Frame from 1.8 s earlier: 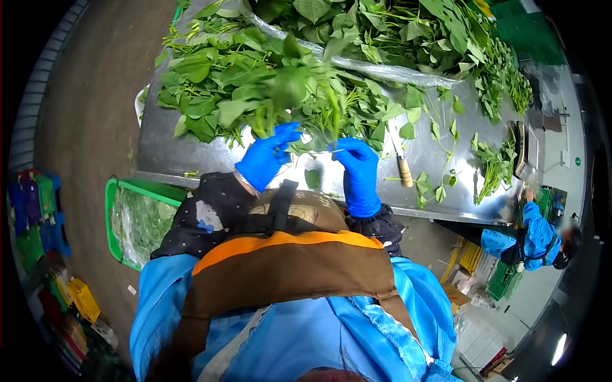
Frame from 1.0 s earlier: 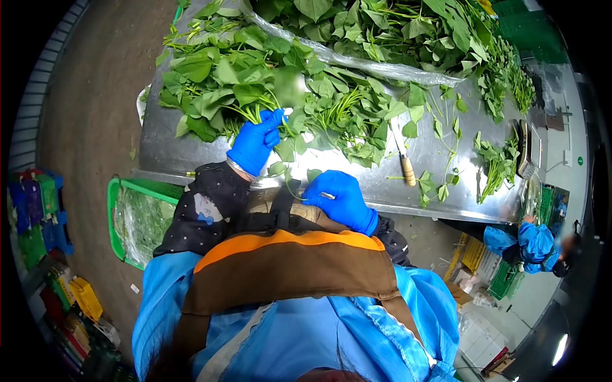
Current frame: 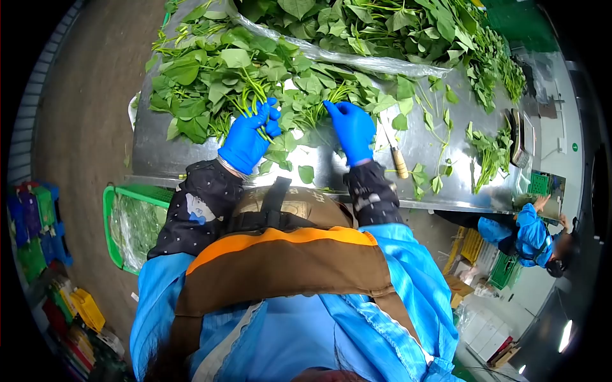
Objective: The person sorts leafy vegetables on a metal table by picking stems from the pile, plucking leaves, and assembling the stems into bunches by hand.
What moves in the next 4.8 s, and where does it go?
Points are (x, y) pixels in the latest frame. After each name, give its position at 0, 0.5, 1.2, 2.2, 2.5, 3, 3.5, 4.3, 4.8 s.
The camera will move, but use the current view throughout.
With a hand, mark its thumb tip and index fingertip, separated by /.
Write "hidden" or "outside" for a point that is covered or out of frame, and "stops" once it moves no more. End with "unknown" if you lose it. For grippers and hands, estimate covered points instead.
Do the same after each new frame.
bunch of leafy stems: (249, 92) (251, 90) (242, 88) (247, 93) (256, 97) (256, 102) (234, 94) (250, 88) (277, 96)
left hand: (263, 107)/(272, 101) (282, 110)/(289, 100) (267, 124)/(264, 119) (269, 105)/(279, 101) (278, 114)/(290, 108) (273, 116)/(288, 108) (255, 102)/(266, 97) (273, 106)/(282, 96) (293, 121)/(302, 115)
right hand: (328, 111)/(335, 112) (350, 110)/(349, 111) (374, 104)/(368, 109) (311, 166)/(310, 160) (298, 135)/(297, 130) (282, 139)/(285, 130) (326, 136)/(329, 129) (414, 132)/(411, 122) (322, 156)/(321, 145)

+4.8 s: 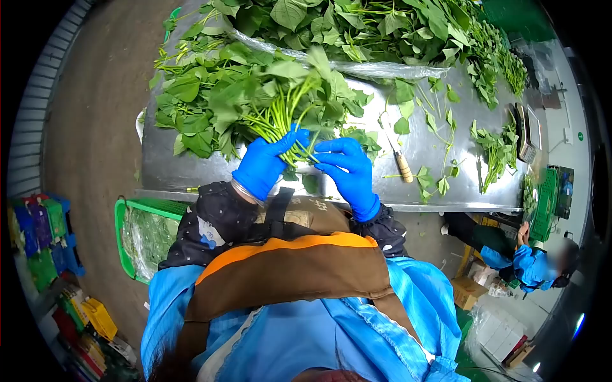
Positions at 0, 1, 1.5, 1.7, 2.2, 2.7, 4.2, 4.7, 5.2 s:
bunch of leafy stems: (274, 111) (240, 101) (291, 109) (296, 104) (418, 131) (494, 154) stops
left hand: (291, 133)/(300, 127) (257, 121)/(261, 117) (295, 156)/(297, 147) (301, 163)/(306, 155) (366, 182)/(368, 163) (397, 177)/(399, 174) (272, 169)/(270, 159) (277, 150)/(272, 122) (225, 159)/(238, 147)
right hand: (320, 166)/(319, 156) (325, 187)/(322, 181) (282, 160)/(289, 139) (284, 158)/(288, 141) (404, 163)/(412, 147) (482, 163)/(490, 162) (372, 159)/(368, 148) (357, 131)/(356, 129) (339, 145)/(337, 138)

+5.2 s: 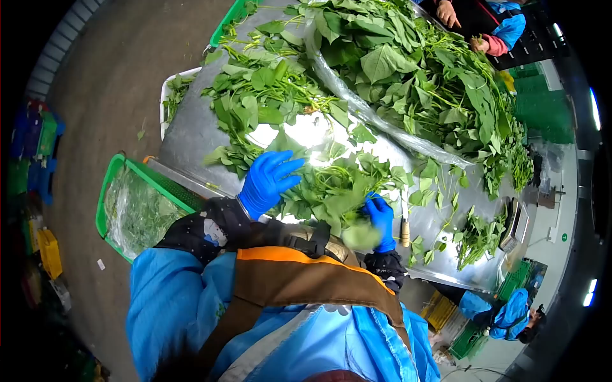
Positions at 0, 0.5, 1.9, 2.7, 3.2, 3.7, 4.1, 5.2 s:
wooden-handled knife: (404, 222) hidden hidden (421, 211) (379, 212) (419, 222) (424, 233) (424, 233)
handful of untrimmed leafy vines: hidden hidden (411, 248) (391, 220) (410, 249) (417, 193) (395, 182) (421, 200)
left hand: (280, 179)/(298, 176) (270, 189)/(291, 172) (376, 220)/(388, 192) (359, 202)/(364, 195) (372, 220)/(372, 213) (366, 185)/(392, 185) (332, 188)/(350, 181) (387, 202)/(388, 197)
right hand: (368, 200)/(368, 193) (330, 127)/(348, 136) (405, 206)/(408, 193) (409, 219)/(412, 212) (377, 214)/(378, 208) (417, 229)/(425, 221) (378, 193)/(381, 193) (392, 208)/(384, 202)

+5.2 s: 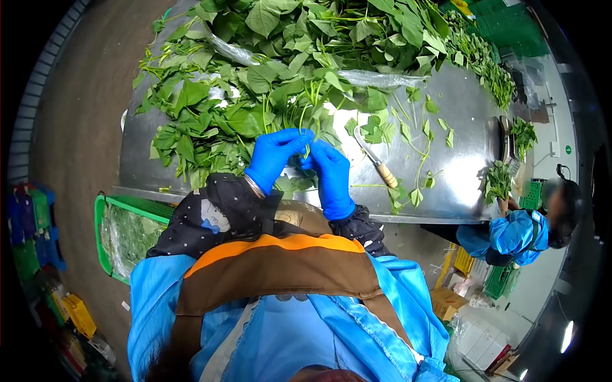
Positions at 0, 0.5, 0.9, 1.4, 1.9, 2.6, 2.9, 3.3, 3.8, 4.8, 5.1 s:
small bunch of leafy stems: (308, 110) (304, 88) (251, 131) (215, 123) (237, 118) (187, 111) (225, 123) (191, 126) (230, 115) (231, 115) (247, 124)
left hand: (306, 142)/(309, 137) (287, 165)/(284, 142) (266, 139)/(279, 136) (227, 124)/(237, 121) (261, 126)/(272, 123) (221, 120)/(229, 111) (239, 131)/(264, 115) (203, 125)/(219, 114) (261, 126)/(268, 113) (243, 122)/(261, 120) (259, 136)/(274, 132)
right hand: (316, 146)/(308, 143) (325, 143)/(314, 141) (290, 147)/(284, 147) (292, 145)/(298, 150) (315, 158)/(305, 166) (338, 146)/(323, 147) (265, 173)/(261, 186) (267, 137)/(281, 138) (306, 148)/(294, 145) (337, 132)/(314, 123) (290, 129)/(280, 135)

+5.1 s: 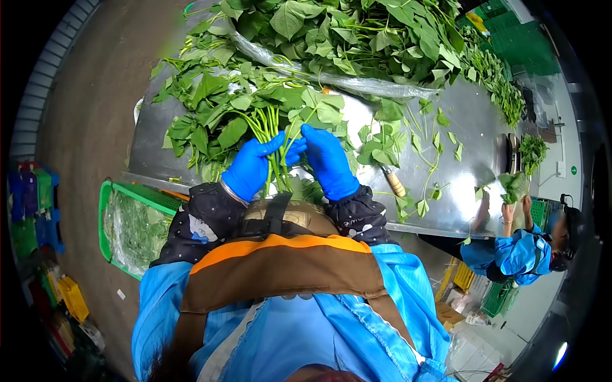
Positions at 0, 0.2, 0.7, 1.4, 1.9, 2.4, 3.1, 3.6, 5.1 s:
wooden-handled knife: (390, 176) (390, 176) (390, 176) (390, 176) (390, 176) (390, 176) (405, 182) (389, 165) (345, 158)
small bunch of leafy stems: (264, 122) (245, 118) (221, 102) (322, 127) (468, 167) stops
pile of loose leaves: (201, 107) (201, 107) (201, 107) (201, 107) (201, 107) (201, 107) (245, 129) (166, 115) (83, 68)
left hand: (276, 135)/(290, 132) (262, 125)/(275, 118) (244, 103)/(254, 95) (336, 171)/(339, 151) (329, 163)/(332, 161) (338, 159)/(340, 158) (331, 169)/(338, 144) (213, 124)/(207, 103) (125, 42)/(134, 25)
right hand: (307, 130)/(296, 135) (317, 140)/(310, 135) (303, 183)/(301, 180) (353, 168)/(356, 167) (458, 174)/(456, 175) (477, 171)/(476, 174) (417, 196)/(419, 186) (383, 176)/(391, 171) (335, 170)/(347, 168)

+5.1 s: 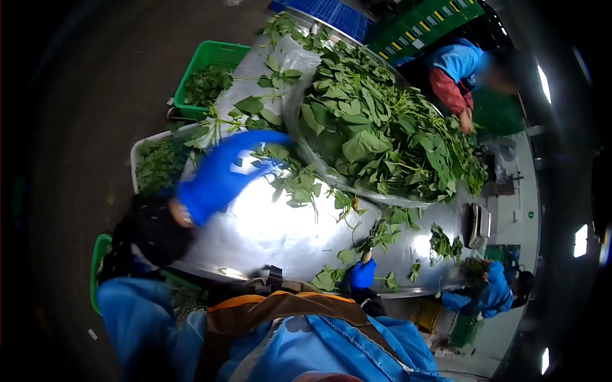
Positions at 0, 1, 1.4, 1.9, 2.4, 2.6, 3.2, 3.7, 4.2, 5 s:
wooden-handled knife: (367, 254) hidden hidden hidden hidden hidden (377, 264) stops
large bundle of leafy vines: hidden (376, 120) (353, 115) (352, 118) (372, 118) (360, 131) (295, 236) (299, 235) (277, 223) (281, 237)
left hand: (269, 174)/(276, 147) (392, 95)/(372, 61) (357, 95)/(338, 71) (350, 81)/(339, 84) (365, 123)/(360, 90) (348, 166)/(336, 114) (309, 218)/(311, 181) (312, 222)/(311, 184) (275, 193)/(277, 172) (304, 227)/(285, 185)
right hand: (360, 262)/(368, 260) (410, 123)/(407, 116) (376, 108)/(385, 101) (383, 118)/(392, 108) (377, 133)/(389, 106) (371, 172)/(392, 139) (316, 233)/(315, 222) (320, 246)/(317, 228) (315, 244)/(306, 240) (371, 270)/(379, 268)

